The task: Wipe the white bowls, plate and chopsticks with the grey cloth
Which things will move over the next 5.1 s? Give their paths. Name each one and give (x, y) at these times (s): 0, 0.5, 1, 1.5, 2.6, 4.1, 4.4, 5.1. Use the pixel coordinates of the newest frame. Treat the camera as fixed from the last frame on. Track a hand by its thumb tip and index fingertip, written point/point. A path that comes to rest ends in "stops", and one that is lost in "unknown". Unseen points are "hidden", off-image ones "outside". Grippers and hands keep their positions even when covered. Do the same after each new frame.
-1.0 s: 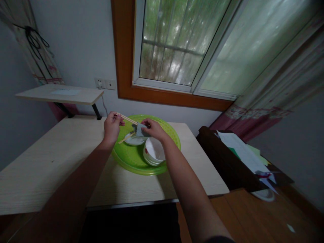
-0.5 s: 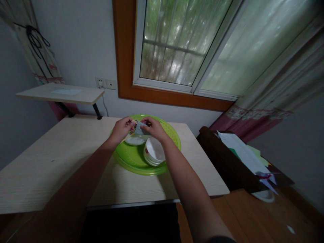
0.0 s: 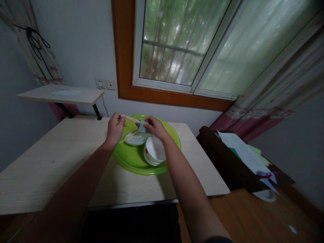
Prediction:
wooden chopsticks: (133, 119) (129, 117) (132, 117) (139, 118) (145, 116) (138, 125) (138, 124) (141, 122)
grey cloth: (142, 127) (149, 126) (139, 128) (138, 130) (142, 123) (144, 127) (147, 125) (159, 119)
left hand: (124, 117)/(124, 119) (115, 113)/(115, 115) (124, 115)/(124, 118) (131, 119)/(133, 116) (134, 124)/(136, 127) (133, 126)/(134, 128) (131, 126)/(133, 128) (131, 126)/(131, 128)
right hand: (145, 126)/(144, 122) (151, 123)/(151, 121) (141, 126)/(141, 124) (140, 126)/(139, 125) (146, 118)/(148, 117) (143, 127)/(141, 125) (146, 126)/(145, 123) (161, 114)/(163, 115)

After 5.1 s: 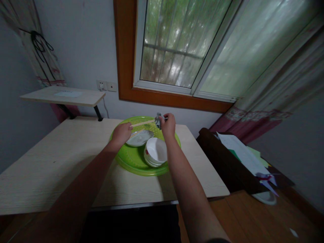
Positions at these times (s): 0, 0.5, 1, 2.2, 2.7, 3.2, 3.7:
wooden chopsticks: (141, 124) (141, 124) (141, 124) (141, 128) (138, 134) (136, 138) (135, 130)
grey cloth: (159, 121) (144, 125) (154, 121) (159, 119) (158, 119) (157, 119) (155, 120)
left hand: (131, 127)/(132, 129) (134, 127)/(134, 130) (134, 127)/(134, 131) (133, 129)/(133, 132) (137, 134)/(135, 137) (133, 141)/(135, 141) (130, 135)/(133, 132)
right hand: (161, 116)/(163, 117) (146, 125)/(144, 122) (155, 121)/(153, 117) (162, 119)/(162, 116) (161, 119)/(161, 116) (160, 119)/(160, 116) (158, 120)/(158, 116)

